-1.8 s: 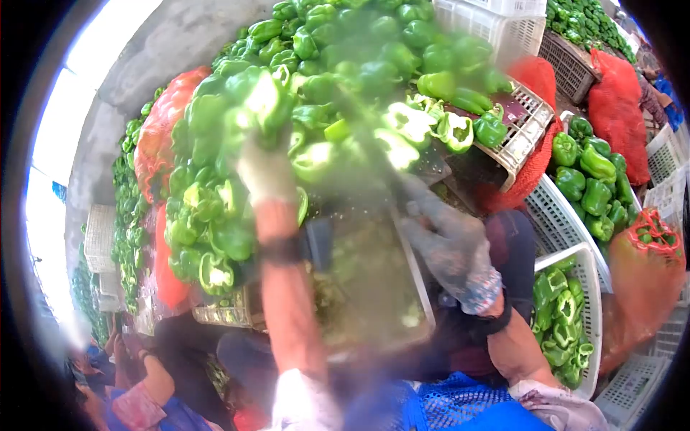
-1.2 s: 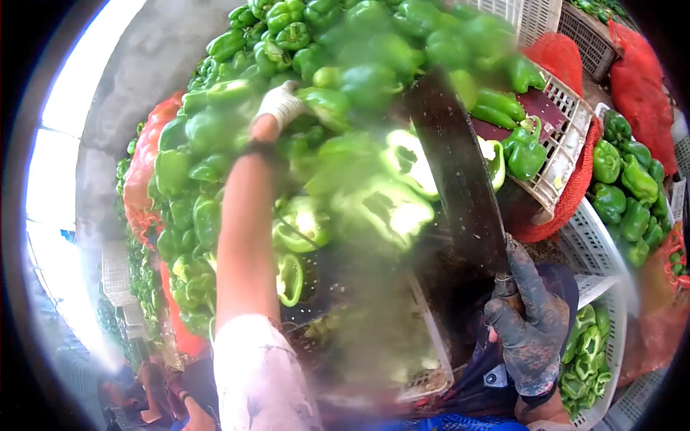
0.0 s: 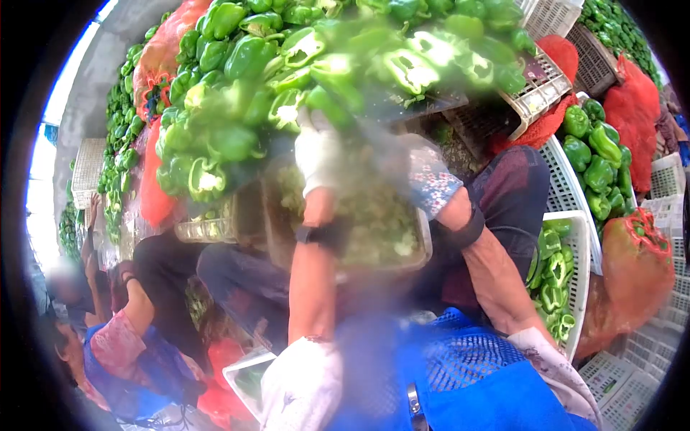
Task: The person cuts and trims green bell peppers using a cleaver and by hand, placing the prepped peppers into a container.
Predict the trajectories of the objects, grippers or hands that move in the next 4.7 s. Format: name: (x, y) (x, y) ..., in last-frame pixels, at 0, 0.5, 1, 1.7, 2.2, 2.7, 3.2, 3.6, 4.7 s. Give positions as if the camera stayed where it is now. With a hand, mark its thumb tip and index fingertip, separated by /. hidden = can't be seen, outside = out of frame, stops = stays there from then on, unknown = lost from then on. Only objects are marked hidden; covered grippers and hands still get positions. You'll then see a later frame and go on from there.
cleaver with wooden handle: (347, 113) (377, 118) (435, 46) (498, 39) (358, 78) (357, 115) (388, 115) (408, 90) (457, 38)
elongated green bell pepper: (329, 106) (322, 98) outside hidden hidden hidden hidden hidden hidden
small green bell pepper: hidden hidden hidden outside (333, 103) (328, 108) (332, 102) (295, 43) hidden
left hand: (318, 110)/(307, 108) (320, 109)/(307, 106) outside outside (357, 123)/(318, 89) (340, 131)/(313, 104) (349, 114)/(308, 99) (304, 39)/(266, 42) outside
right hand: (380, 150)/(369, 118) (408, 180)/(395, 138) (469, 123)/(471, 88) (506, 118)/(521, 82) (410, 156)/(405, 117) (384, 145)/(368, 114) (410, 172)/(402, 131) (431, 165)/(425, 100) (483, 109)/(491, 81)

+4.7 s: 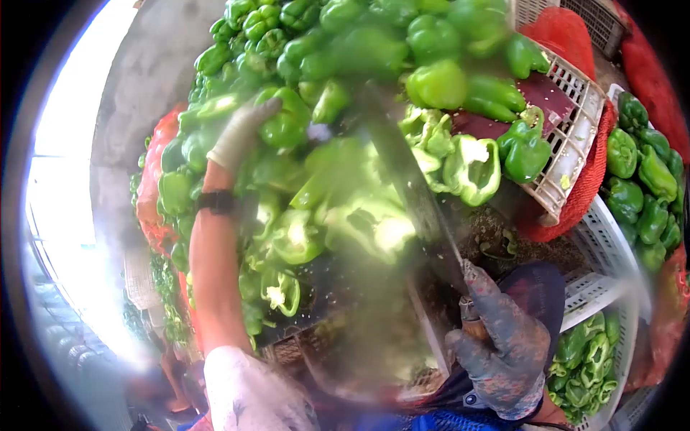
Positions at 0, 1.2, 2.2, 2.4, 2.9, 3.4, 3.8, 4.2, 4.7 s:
cleaver with wooden handle: (410, 183) (485, 237) (306, 401) outside (312, 339) (339, 289) (422, 186) (375, 105) (590, 116)
large green bell pepper: hidden (317, 75) (336, 297) (343, 289) (328, 279) (307, 233) hidden hidden hidden
round green bell pepper: (284, 119) (308, 151) hidden hidden hidden hidden hidden hidden hidden
green bell pepper half: (474, 169) (474, 169) (474, 169) (474, 169) (474, 169) (474, 169) (384, 159) hidden hidden
left hand: (280, 104)/(285, 93) (337, 96)/(302, 44) (349, 330)/(317, 301) (344, 326)/(323, 300) (326, 312)/(317, 285) (346, 241)/(267, 224) (403, 252)/(374, 213) (383, 182)/(337, 135) (417, 140)/(379, 126)
right hand: (452, 343)/(473, 276) (478, 368)/(521, 301) (375, 423)/(357, 415) outside (381, 383)/(371, 357) (382, 331)/(381, 301) (434, 256)/(436, 233) (412, 153)/(400, 128) (597, 195)/(610, 139)

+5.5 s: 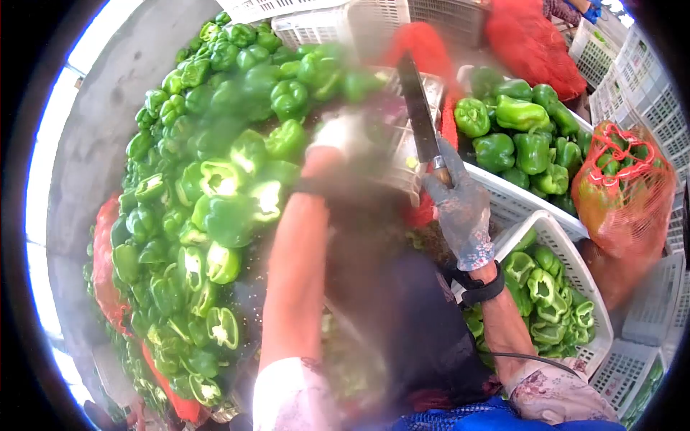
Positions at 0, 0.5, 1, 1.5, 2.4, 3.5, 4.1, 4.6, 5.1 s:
cleaver with wooden handle: (417, 110) (338, 91) (295, 95) (271, 124) (219, 78) (303, 83) (275, 62) (306, 114) (301, 122)
green bell pepper with stem: (287, 147) (233, 143) hidden hidden hidden hidden hidden hidden hidden
left hand: (390, 149)/(374, 113) (251, 150)/(218, 130) (255, 223)/(228, 205) (262, 229)/(224, 209) (263, 229)/(228, 207) (262, 229)/(228, 207) (263, 229)/(229, 206) (260, 230)/(228, 207) (302, 212)/(281, 174)
right hand: (428, 177)/(439, 138) (374, 155)/(374, 111) (310, 126)/(300, 106) (318, 138)/(281, 122) (289, 97)/(267, 79) (348, 93)/(332, 75) (312, 109)/(304, 82) (341, 142)/(334, 136) (334, 143)/(320, 132)

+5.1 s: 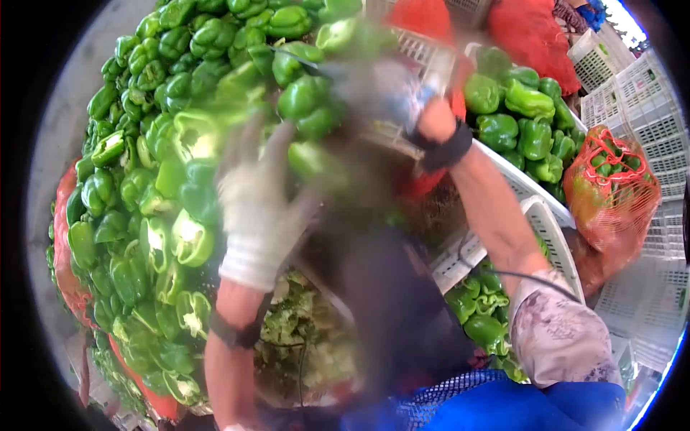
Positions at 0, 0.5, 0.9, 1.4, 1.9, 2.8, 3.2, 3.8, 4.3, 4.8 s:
cleaver with wooden handle: (307, 65) (389, 83) (454, 109) (518, 144) (493, 143) (166, 387) (202, 317) (211, 327) (195, 307) (186, 281)
glossy green bell pepper: hidden (393, 217) (393, 217) (393, 217) (332, 245) (213, 291) (198, 288) hidden hidden hidden
light green bell pepper piece: (315, 162) (315, 162) (338, 171) hidden hidden hidden hidden hidden hidden hidden

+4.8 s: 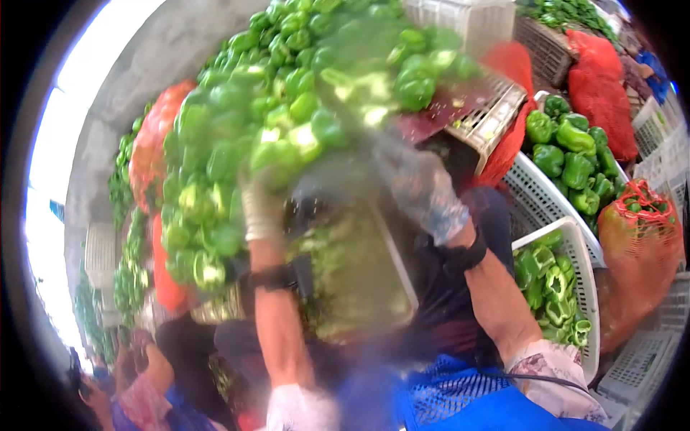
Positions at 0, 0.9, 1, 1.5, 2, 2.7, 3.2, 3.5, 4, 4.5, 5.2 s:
cleaver with wooden handle: (343, 110) (464, 47) (482, 54) (492, 60) (450, 56) (455, 12) (445, 23) (451, 9) (446, 38) (453, 45) (479, 50)
left hand: (280, 168)/(255, 149) (197, 64)/(203, 43) (223, 42)/(228, 26) (251, 59)/(256, 30) (349, 128)/(355, 110) (351, 152)/(353, 148) (350, 152)/(353, 147) (350, 153)/(353, 147) stops
right hand: (379, 158)/(375, 130) (500, 115)/(504, 81) (509, 115)/(514, 85) (499, 87)/(506, 76) (468, 82)/(460, 65) (479, 37)/(477, 27) (468, 30)/(460, 25) (475, 24)/(471, 14) (467, 46)/(462, 45) (466, 52)/(461, 45) (495, 58)/(493, 53)

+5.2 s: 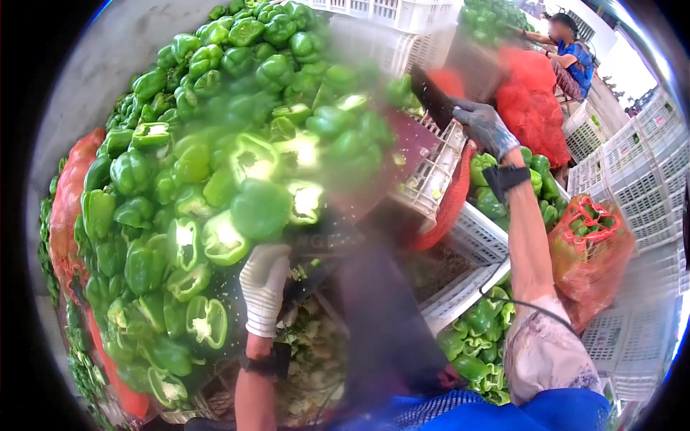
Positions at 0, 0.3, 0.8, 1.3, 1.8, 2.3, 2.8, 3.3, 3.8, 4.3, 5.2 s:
cleaver with wooden handle: (431, 97) (391, 61) (369, 60) (346, 85) (335, 13) (301, 36) (300, 54) (264, 84) (297, 65) (285, 67) (317, 17)
right hand: (452, 109)/(446, 100) (412, 77)/(409, 64) (382, 71)/(383, 65) (366, 97)/(357, 86) (360, 54)/(358, 45) (318, 44)/(319, 46) (313, 76)/(311, 59) (283, 97)/(279, 80) (316, 90)/(318, 69) (304, 103)/(306, 99) (336, 36)/(341, 32)

